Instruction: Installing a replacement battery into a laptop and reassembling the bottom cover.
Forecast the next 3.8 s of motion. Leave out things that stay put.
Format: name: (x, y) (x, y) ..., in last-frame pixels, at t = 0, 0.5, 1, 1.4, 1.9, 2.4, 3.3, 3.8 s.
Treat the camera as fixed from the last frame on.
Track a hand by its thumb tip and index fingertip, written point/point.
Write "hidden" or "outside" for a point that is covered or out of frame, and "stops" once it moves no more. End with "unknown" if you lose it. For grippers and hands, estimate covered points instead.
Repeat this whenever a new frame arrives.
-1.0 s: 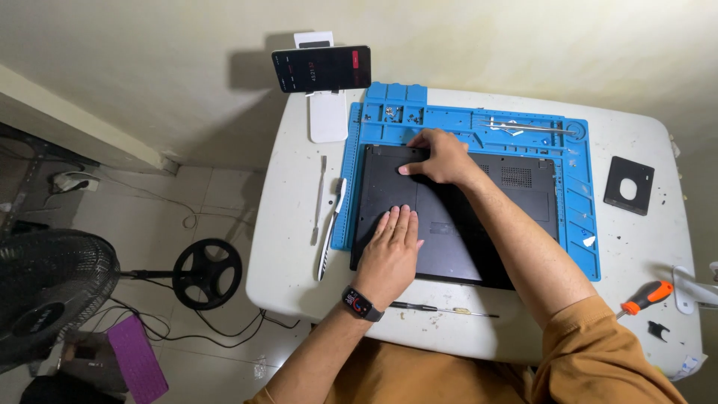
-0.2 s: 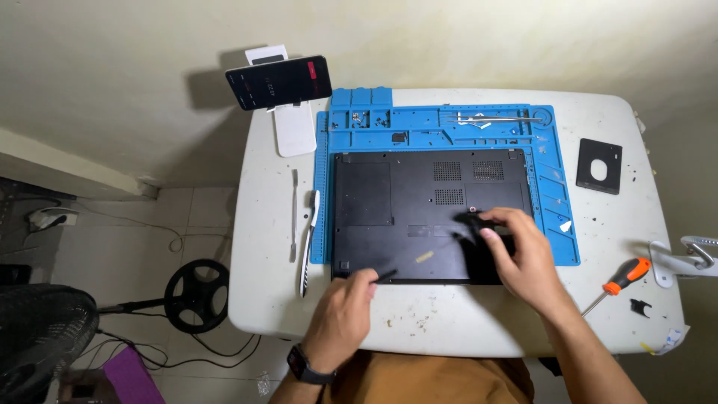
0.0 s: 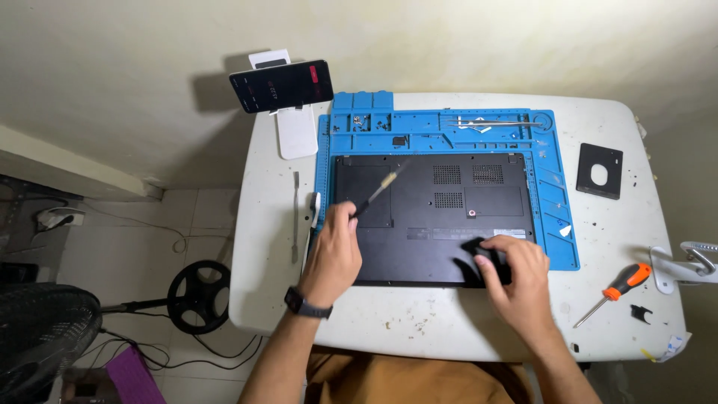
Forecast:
thin precision screwdriver with black and blue handle: (374, 195) (369, 125) (370, 128) (372, 125) (419, 248) (404, 248) (389, 259) (396, 267)
bunch of small screws: (359, 121) (359, 121) (359, 121) (390, 160) (453, 238) (445, 243) (428, 251) (435, 261)
left hand: (351, 222)/(358, 215) (348, 144)/(352, 144) (345, 146)/(353, 134) (350, 143)/(356, 140) (409, 251)/(408, 251) (381, 257)/(378, 255) (356, 273)/(350, 269) (357, 278)/(353, 277)
right hand: (480, 259)/(485, 248) (463, 264)/(470, 255) (463, 264)/(471, 254) (465, 265)/(473, 255) (464, 233)/(458, 220) (452, 253)/(458, 244) (493, 243)/(493, 241) (479, 250)/(476, 247)

